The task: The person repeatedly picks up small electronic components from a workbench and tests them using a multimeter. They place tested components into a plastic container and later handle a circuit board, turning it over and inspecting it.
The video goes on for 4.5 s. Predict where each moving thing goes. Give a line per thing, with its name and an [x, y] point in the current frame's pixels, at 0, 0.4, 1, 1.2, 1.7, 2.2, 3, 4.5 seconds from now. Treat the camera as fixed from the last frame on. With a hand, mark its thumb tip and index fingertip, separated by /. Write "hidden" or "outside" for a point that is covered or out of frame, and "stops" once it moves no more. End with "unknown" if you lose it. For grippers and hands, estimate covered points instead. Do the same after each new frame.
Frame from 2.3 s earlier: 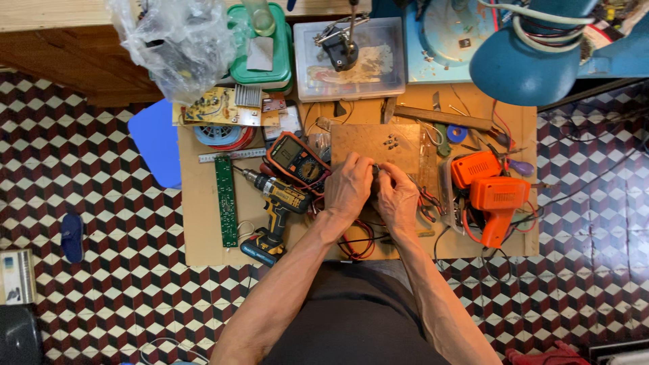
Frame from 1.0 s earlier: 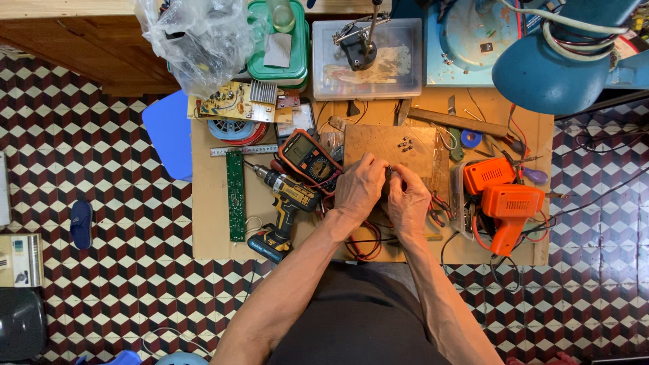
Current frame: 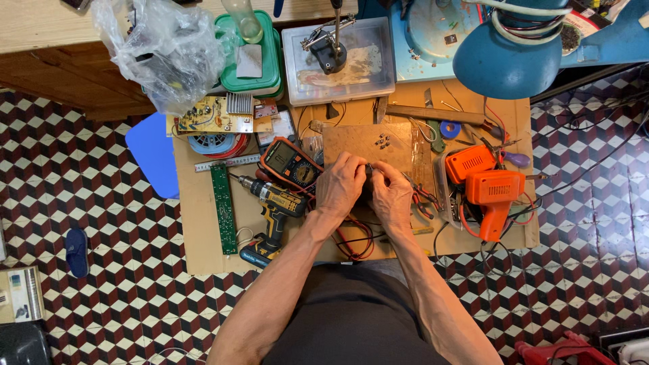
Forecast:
left hand: [363, 168]/[360, 164] [364, 169]/[363, 163] [362, 168]/[361, 164] [363, 169]/[362, 164] [364, 168]/[363, 163] [363, 169]/[363, 163] [364, 170]/[363, 165] [368, 131]/[370, 133]
right hand: [377, 172]/[374, 166] [377, 171]/[376, 166] [376, 171]/[374, 164] [377, 171]/[375, 166] [377, 169]/[374, 165] [376, 169]/[375, 164] [378, 171]/[375, 166] [447, 86]/[444, 88]

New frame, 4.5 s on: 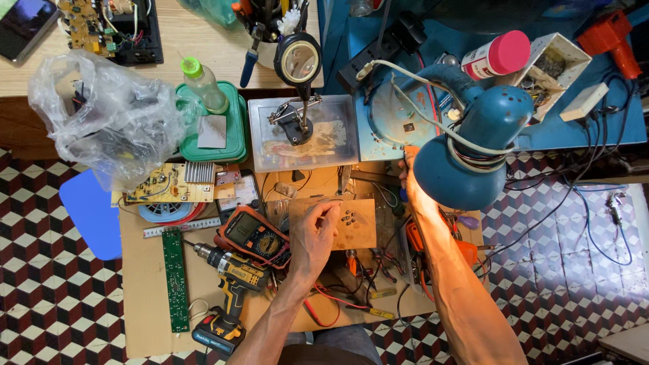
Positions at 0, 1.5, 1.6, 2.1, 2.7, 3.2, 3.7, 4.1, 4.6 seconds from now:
red test probe with red lead: hidden hidden hidden hidden hidden [308, 263] [309, 253] [315, 252] [326, 252]
small black electronic component: hidden hidden hidden [378, 149] [362, 193] [332, 247] [343, 246] [342, 249] hidden
left hand: [336, 211]/[337, 207] [331, 189]/[331, 189] [331, 190]/[330, 189] [331, 191]/[331, 191] [331, 203]/[338, 210] [323, 241]/[328, 240] [330, 246]/[328, 231] [337, 249]/[334, 230] [342, 249]/[341, 226]
right hand: [408, 154]/[405, 154] [380, 152]/[380, 145] [379, 148]/[381, 140] [380, 151]/[380, 146] [370, 204]/[367, 195] [338, 264]/[337, 242] [350, 254]/[344, 241] [349, 258]/[343, 246] [353, 258]/[348, 247]

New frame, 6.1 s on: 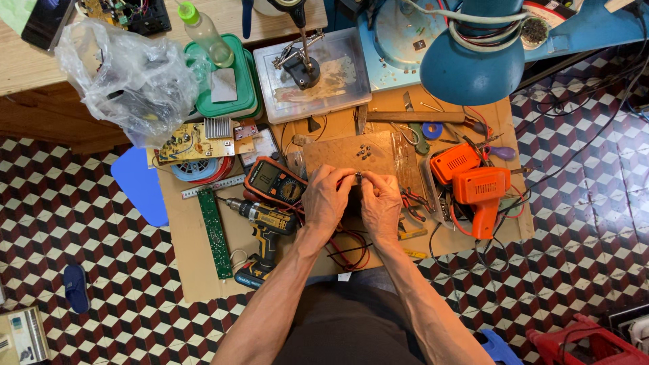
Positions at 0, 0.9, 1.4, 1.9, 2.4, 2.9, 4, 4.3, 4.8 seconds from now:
red test probe with black lead: hidden hidden hidden hidden hidden hidden [389, 172] [415, 173] [409, 182]
small black electronic component: [358, 175] [358, 177] [358, 176] [359, 178] [358, 178] [358, 177] hidden hidden [379, 64]
left hand: [352, 178]/[350, 173] [351, 176]/[349, 172] [352, 178]/[350, 173] [352, 179]/[350, 174] [352, 180]/[351, 174] [353, 179]/[351, 173] [377, 132]/[382, 137] [372, 82]/[367, 74] [379, 64]/[373, 63]
right hand: [364, 180]/[363, 175] [364, 182]/[364, 174] [363, 180]/[363, 175] [365, 180]/[365, 175] [366, 180]/[366, 174] [365, 179]/[364, 173] [404, 154]/[395, 163] [419, 163]/[408, 166] [412, 172]/[401, 176]

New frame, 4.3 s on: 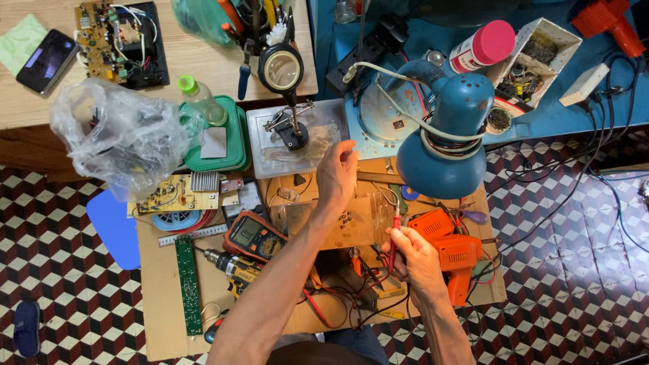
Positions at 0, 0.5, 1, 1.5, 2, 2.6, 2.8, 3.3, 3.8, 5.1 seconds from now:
red test probe with black lead: [393, 241] [388, 247] [378, 258] [349, 282] [325, 279] [335, 244] [334, 243] [338, 242] [340, 244] hidden
red test probe with red lead: [313, 304] [313, 304] [313, 304] [313, 304] [313, 304] [311, 231] [311, 230] [314, 232] [318, 235] hidden
left hand: [357, 152]/[353, 144] [363, 134]/[358, 131] [339, 176]/[339, 177] [322, 239]/[319, 231] [314, 260]/[324, 258] [313, 226]/[317, 224] [315, 228]/[318, 222] [318, 232]/[319, 226] [325, 235]/[324, 229] [327, 236]/[324, 234]
right hand: [397, 233]/[387, 233] [391, 238]/[381, 240] [378, 244]/[372, 242] [348, 270]/[344, 269] [315, 278]/[311, 272] [335, 230]/[335, 222] [331, 229]/[329, 225] [336, 231]/[333, 224] [341, 233]/[337, 227] [341, 237]/[338, 231]

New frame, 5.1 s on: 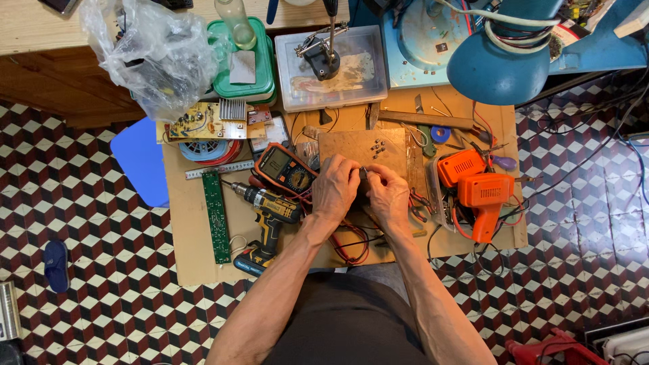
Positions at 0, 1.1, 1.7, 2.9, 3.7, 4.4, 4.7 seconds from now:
red test probe with black lead: hidden hidden hidden [376, 182] [408, 190] [393, 195] [376, 196]
left hand: [357, 171]/[354, 169] [358, 174]/[355, 168] [360, 173]/[357, 169] [359, 161]/[359, 156] [392, 79]/[386, 66] [368, 124]/[367, 121] [356, 160]/[358, 152]
right hand: [371, 174]/[366, 169] [373, 175]/[370, 171] [373, 176]/[371, 171] [383, 171]/[377, 165] [409, 176]/[399, 174] [397, 187]/[387, 180] [376, 190]/[370, 179]

